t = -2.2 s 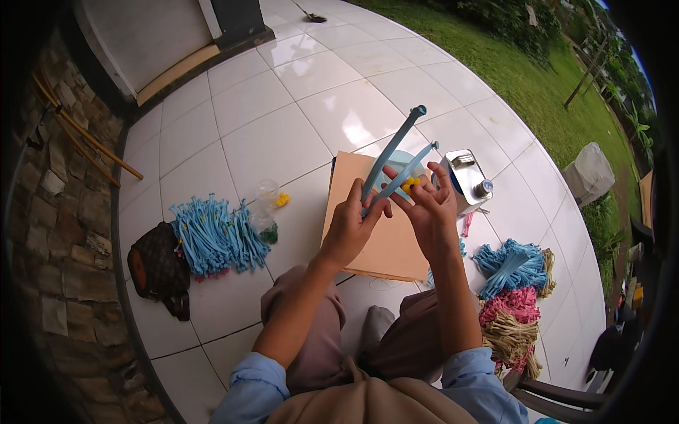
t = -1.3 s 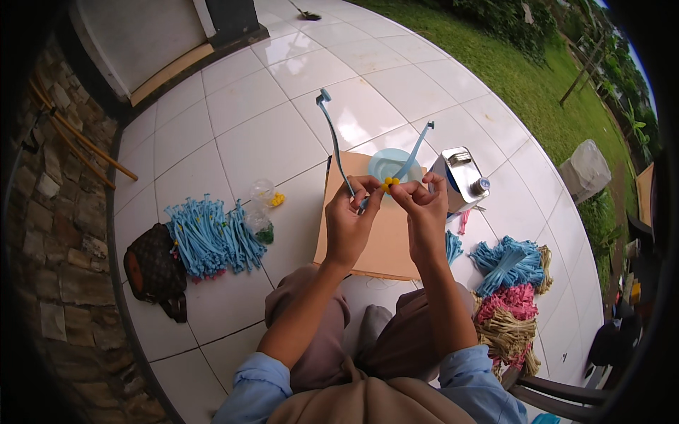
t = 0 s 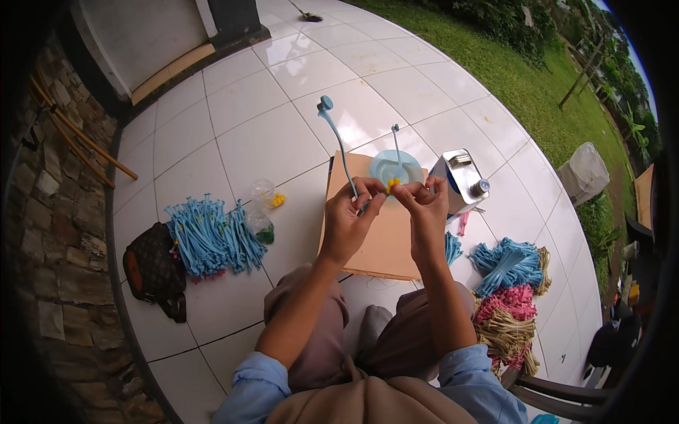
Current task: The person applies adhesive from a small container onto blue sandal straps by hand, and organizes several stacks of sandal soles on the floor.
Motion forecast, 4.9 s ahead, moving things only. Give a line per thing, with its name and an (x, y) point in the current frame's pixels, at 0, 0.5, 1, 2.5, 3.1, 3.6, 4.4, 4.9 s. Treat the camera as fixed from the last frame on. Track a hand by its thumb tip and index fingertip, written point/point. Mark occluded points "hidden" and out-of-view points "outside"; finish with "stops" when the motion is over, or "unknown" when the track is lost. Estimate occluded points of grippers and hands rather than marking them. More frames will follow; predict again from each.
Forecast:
blue sandal strap with yellow flower: (382, 189) (386, 188) (389, 190) (266, 213) (237, 211) hidden hidden hidden
left hand: (382, 197)/(361, 207) (384, 194)/(363, 202) (393, 197)/(374, 204) (255, 222)/(255, 218) (241, 228)/(240, 222) (251, 365)/(250, 364) (366, 99)/(370, 105) (248, 314)/(259, 311)
right hand: (397, 186)/(424, 181) (405, 179)/(426, 167) (412, 172)/(430, 161) (264, 233)/(266, 224) (246, 232)/(245, 223) (396, 229)/(389, 222) outside (115, 417)/(120, 416)

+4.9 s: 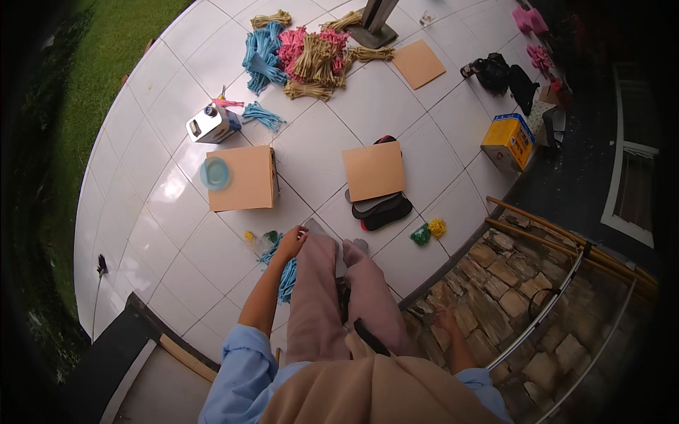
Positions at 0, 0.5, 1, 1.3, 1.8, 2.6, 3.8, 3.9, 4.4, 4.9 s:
peach rubber sheet: (373, 171) (373, 171) (374, 166) (351, 170) (331, 164) stops
gray-topped stack of sandal soles: (381, 210) (381, 210) (381, 210) (381, 210) (381, 210) (373, 194) (384, 179) (385, 177) (378, 178) (367, 179)
stack of black sandal soles: (386, 140) (386, 140) (386, 140) (386, 140) (379, 156) (377, 155) (377, 155) (377, 155) (371, 154) (361, 154)
left hand: (307, 235)/(306, 230) (339, 226)/(337, 222) (348, 170)/(333, 167) (315, 182)/(314, 185) (307, 192)/(311, 186) (354, 192)/(337, 194) (363, 185)/(350, 188) (373, 173)/(362, 170) (382, 154)/(373, 141) (371, 160)/(366, 143)
right hand: (439, 311)/(437, 308) (410, 245)/(411, 239) (398, 170)/(403, 166) (394, 167)/(393, 156) (375, 171)/(366, 150) (391, 180)/(398, 173) (407, 176)/(414, 179) (400, 186)/(404, 196) (382, 177)/(387, 186) (371, 175)/(376, 190)

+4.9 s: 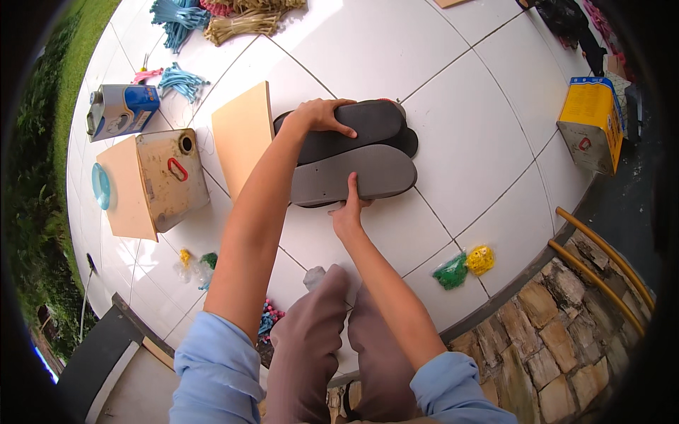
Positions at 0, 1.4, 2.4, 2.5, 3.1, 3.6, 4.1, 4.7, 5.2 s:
peach rubber sheet: (242, 138) (252, 147) (333, 147) (316, 156) stops
gray-topped stack of sandal soles: (353, 176) (413, 159) (413, 159) (413, 159) hidden hidden hidden hidden hidden
stack of black sandal soles: (347, 129) (407, 123) (407, 123) (407, 123) hidden hidden hidden hidden hidden
left hand: (353, 142)/(348, 108) (269, 207)/(257, 205) (318, 217)/(298, 187) (305, 280)/(293, 261) (264, 362)/(265, 351) (56, 227)/(62, 212) (212, 343)/(218, 340) (99, 128)/(94, 133) (107, 122)/(100, 127)
right hand: (354, 172)/(373, 194) (300, 155)/(306, 135) (381, 210)/(384, 183) (392, 255)/(396, 235) (483, 312)/(482, 292) (481, 267)/(477, 220) (137, 39)/(149, 36) (136, 100)/(133, 66) (127, 116)/(114, 77)

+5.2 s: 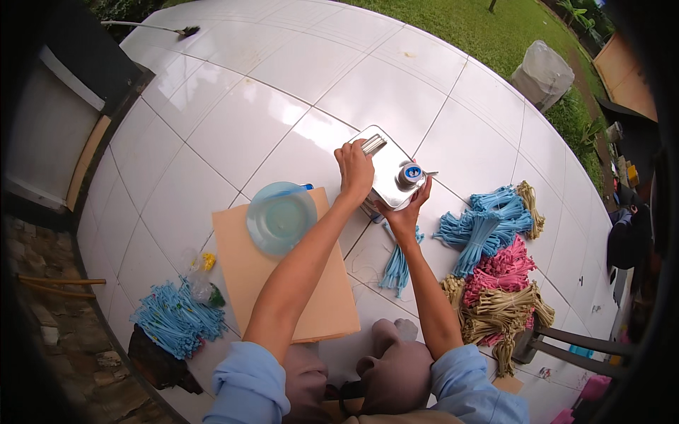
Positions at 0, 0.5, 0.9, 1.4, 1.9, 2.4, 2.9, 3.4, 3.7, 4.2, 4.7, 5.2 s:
blue and white metal adhesive can: (384, 172) (400, 166) (406, 204) (265, 281) (257, 278) (251, 280) (250, 273) (251, 265) (229, 275) (181, 225) (207, 229) (192, 223)
small blue and white can cap: (412, 173) (442, 170) (614, 201) (244, 289) (253, 290) (264, 282) (345, 223) (327, 276) stops
left hand: (370, 157)/(363, 138) (378, 147)/(366, 123) (269, 311)/(156, 159) (182, 336)/(154, 246) (192, 346)/(158, 245) (182, 339)/(156, 248) (177, 324)/(160, 249) (175, 334)/(149, 249) (128, 348)/(105, 257) (159, 321)/(163, 282) (160, 308)/(168, 273) (131, 284)/(140, 249)
right hand: (375, 202)/(431, 175) (389, 210)/(462, 180) (439, 339)/(605, 233) (280, 361)/(327, 225) (282, 364)/(306, 221) (265, 292)/(245, 261) (331, 233)/(336, 202) (307, 328)/(302, 221) (254, 351)/(265, 237) (163, 312)/(208, 215) (225, 270)/(254, 218) (227, 257)/(280, 229)

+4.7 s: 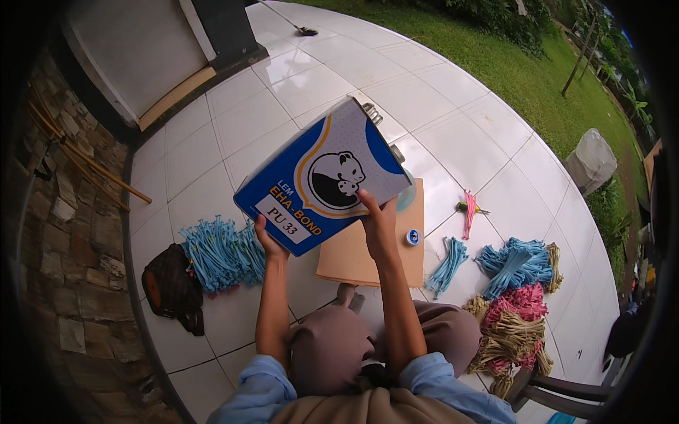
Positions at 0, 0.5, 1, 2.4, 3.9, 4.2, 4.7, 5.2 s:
blue and white metal adhesive can: (324, 178) (320, 167) (317, 164) (313, 165) (319, 177) (315, 161) (318, 196) (330, 213)
left hand: (256, 216)/(271, 197) (248, 181)/(259, 166) (251, 163)/(262, 153) (246, 150)/(258, 145) (251, 209)/(266, 191) (265, 217)/(281, 191) (240, 200)/(258, 169) (275, 216)/(280, 192)
right hand: (362, 192)/(378, 177) (352, 192)/(382, 199) (351, 193)/(371, 197) (337, 200)/(367, 205) (342, 193)/(394, 178) (332, 165)/(407, 131) (319, 213)/(391, 163) (344, 242)/(394, 196)

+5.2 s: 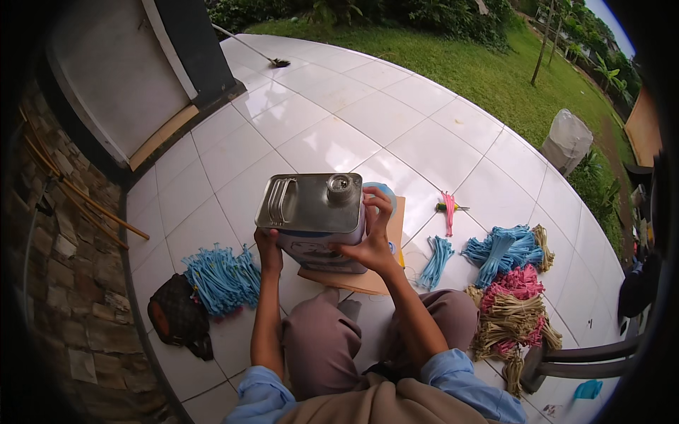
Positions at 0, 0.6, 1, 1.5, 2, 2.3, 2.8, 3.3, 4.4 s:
blue and white metal adhesive can: (317, 220) (321, 224) (327, 222) (326, 224) (328, 222) (330, 224) (328, 225) (349, 208) (441, 190)
small blue and white can cap: (392, 248) (392, 248) (395, 228) (359, 186) (360, 185) (358, 183) (356, 183) (419, 139) (466, 182)
left hand: (271, 229)/(273, 210) (281, 232)/(278, 213) (291, 228)/(281, 206) (306, 222)/(273, 186) (311, 217)/(294, 187) (310, 213)/(289, 194) (307, 207)/(300, 205) (324, 160)/(314, 164) (429, 192)/(417, 183)
right hand: (332, 243)/(367, 198) (394, 227)/(409, 194) (388, 232)/(393, 215) (364, 191)/(349, 177) (363, 192)/(352, 178) (367, 210)/(365, 140) (350, 244)/(388, 169) (384, 232)/(452, 131) (446, 214)/(477, 179)

